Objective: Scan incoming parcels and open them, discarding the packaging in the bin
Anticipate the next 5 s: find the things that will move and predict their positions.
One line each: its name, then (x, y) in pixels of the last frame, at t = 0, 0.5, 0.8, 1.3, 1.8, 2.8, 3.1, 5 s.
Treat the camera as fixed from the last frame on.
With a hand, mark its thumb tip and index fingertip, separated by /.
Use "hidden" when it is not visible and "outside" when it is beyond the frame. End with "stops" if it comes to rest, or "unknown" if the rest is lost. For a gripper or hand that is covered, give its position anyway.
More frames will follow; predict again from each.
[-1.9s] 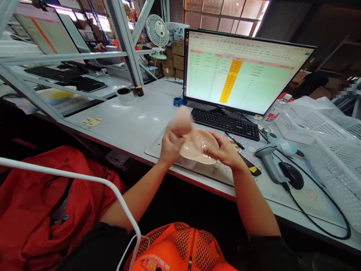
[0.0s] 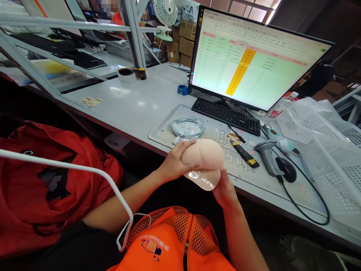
beige silicone bra cups: (203, 161) (193, 159) (185, 143) (192, 140) (209, 164) (212, 161) (211, 146) (206, 143)
clear zip pouch with light blue trim: (188, 127) (188, 127) (188, 127) (188, 127) (188, 127) (188, 127) (188, 127) (219, 133)
white paper slip: hidden hidden (217, 151) (212, 158) hidden hidden hidden hidden
left hand: (198, 163)/(194, 141) (179, 144)/(178, 140) (166, 138)/(164, 137) (178, 134)/(181, 132) (199, 144)/(198, 146) (205, 141)/(201, 141) (197, 130)/(196, 131) (208, 147)/(202, 128)
right hand: (228, 163)/(211, 156) (200, 142)/(202, 142) (221, 144)/(226, 145) (223, 145)/(225, 142) (224, 141)/(222, 141) (226, 147)/(224, 150) (221, 147)/(222, 137) unknown

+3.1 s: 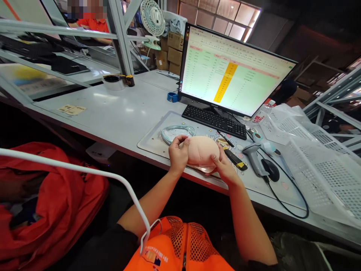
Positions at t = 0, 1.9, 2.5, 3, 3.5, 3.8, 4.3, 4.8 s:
beige silicone bra cups: (202, 153) (197, 149) (201, 147) (201, 149) (197, 194) (195, 203) (192, 199) (181, 234)
clear zip pouch with light blue trim: (175, 133) (201, 141) (202, 143) (201, 146) (195, 193) (190, 198) (187, 194) (179, 227)
left hand: (189, 138)/(187, 138) (200, 153)/(193, 135) (202, 156)/(194, 136) (191, 140)/(185, 138) (185, 187)/(177, 164) (180, 196)/(173, 171) (177, 186)/(173, 167) (181, 203)/(191, 180)

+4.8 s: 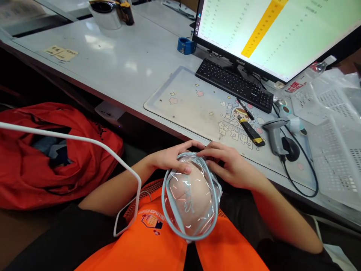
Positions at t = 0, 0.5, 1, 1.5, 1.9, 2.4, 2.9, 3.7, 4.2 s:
beige silicone bra cups: (191, 197) (188, 200) (192, 204) (194, 181) (191, 193) (189, 209) (184, 215) hidden hidden
clear zip pouch with light blue trim: (191, 196) (189, 199) (193, 204) (194, 175) (197, 186) (192, 199) (187, 205) (191, 184) (196, 179)
left hand: (192, 171)/(203, 149) (195, 173)/(204, 155) (200, 179)/(208, 163) (197, 152)/(204, 143) (204, 176)/(212, 158) (201, 184)/(209, 174) (199, 176)/(195, 183) (196, 185)/(202, 171) (193, 191)/(202, 163)
right hand: (208, 160)/(196, 156) (207, 173)/(204, 168) (208, 178)/(203, 171) (224, 163)/(226, 166) (213, 167)/(214, 170) (206, 176)/(207, 178) (207, 187)/(206, 190) (200, 179)/(199, 183) (212, 169)/(212, 172)

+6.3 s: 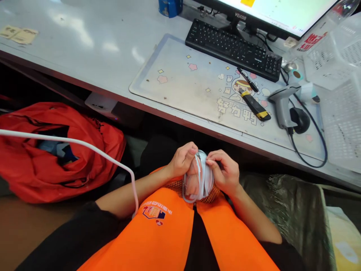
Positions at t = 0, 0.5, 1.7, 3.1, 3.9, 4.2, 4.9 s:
beige silicone bra cups: (193, 181) (193, 115) (157, 67) stops
clear zip pouch with light blue trim: (197, 177) (194, 117) (156, 69) stops
small white sticker label: hidden hidden (333, 86) (280, 53) (212, 83) (211, 84) (210, 87)
black pen: (248, 79) (248, 79) (248, 79) (248, 79) (255, 69) (260, 62) (232, 79)
left hand: (194, 151)/(196, 155) (202, 104)/(191, 85) (314, 95)/(325, 86) (280, 45)/(268, 59) (218, 77)/(220, 78) (222, 68)/(215, 81) (207, 85)/(208, 83)
right hand: (210, 162)/(209, 164) (250, 94)/(243, 100) (326, 88)/(328, 91) (283, 54)/(280, 56) (245, 71)/(249, 75) (256, 54)/(250, 66) (214, 83)/(214, 85)

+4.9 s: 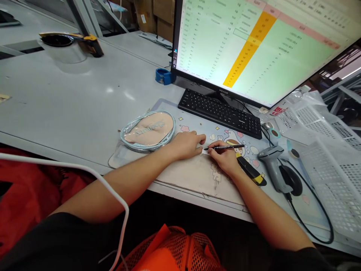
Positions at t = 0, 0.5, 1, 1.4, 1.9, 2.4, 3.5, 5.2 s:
black pen: (227, 148) (226, 149) (224, 150) (225, 149) (226, 149) (237, 148) (244, 141) (234, 141)
left hand: (201, 148)/(202, 143) (203, 150)/(202, 144) (203, 150)/(202, 143) (203, 150)/(201, 143) (203, 150)/(201, 143) (206, 149)/(209, 141) (212, 134)/(209, 114) (138, 119)/(139, 116)
right hand: (209, 150)/(209, 150) (209, 151)/(208, 151) (209, 153)/(208, 153) (210, 153)/(208, 153) (211, 153)/(209, 153) (218, 145)/(215, 144) (241, 126)/(242, 128) (165, 134)/(170, 138)

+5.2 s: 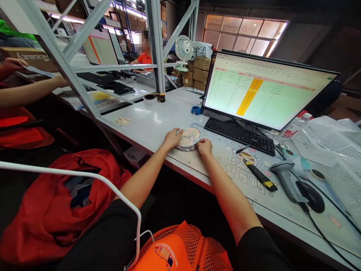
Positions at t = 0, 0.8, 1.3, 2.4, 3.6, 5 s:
beige silicone bra cups: (188, 138) (191, 138) (205, 154) (218, 166) (212, 152) hidden
clear zip pouch with light blue trim: (188, 139) (191, 139) (205, 155) (219, 167) (211, 153) hidden
small white sticker label: hidden (195, 138) (207, 154) (221, 165) hidden hidden
left hand: (182, 131)/(182, 131) (186, 133)/(186, 137) (204, 145)/(203, 140) (215, 145)/(212, 148) (220, 149)/(217, 140) unknown
right hand: (195, 142)/(199, 144) (201, 140)/(203, 142) (220, 143)/(215, 139) (243, 153)/(239, 157) (239, 167)/(237, 166) outside

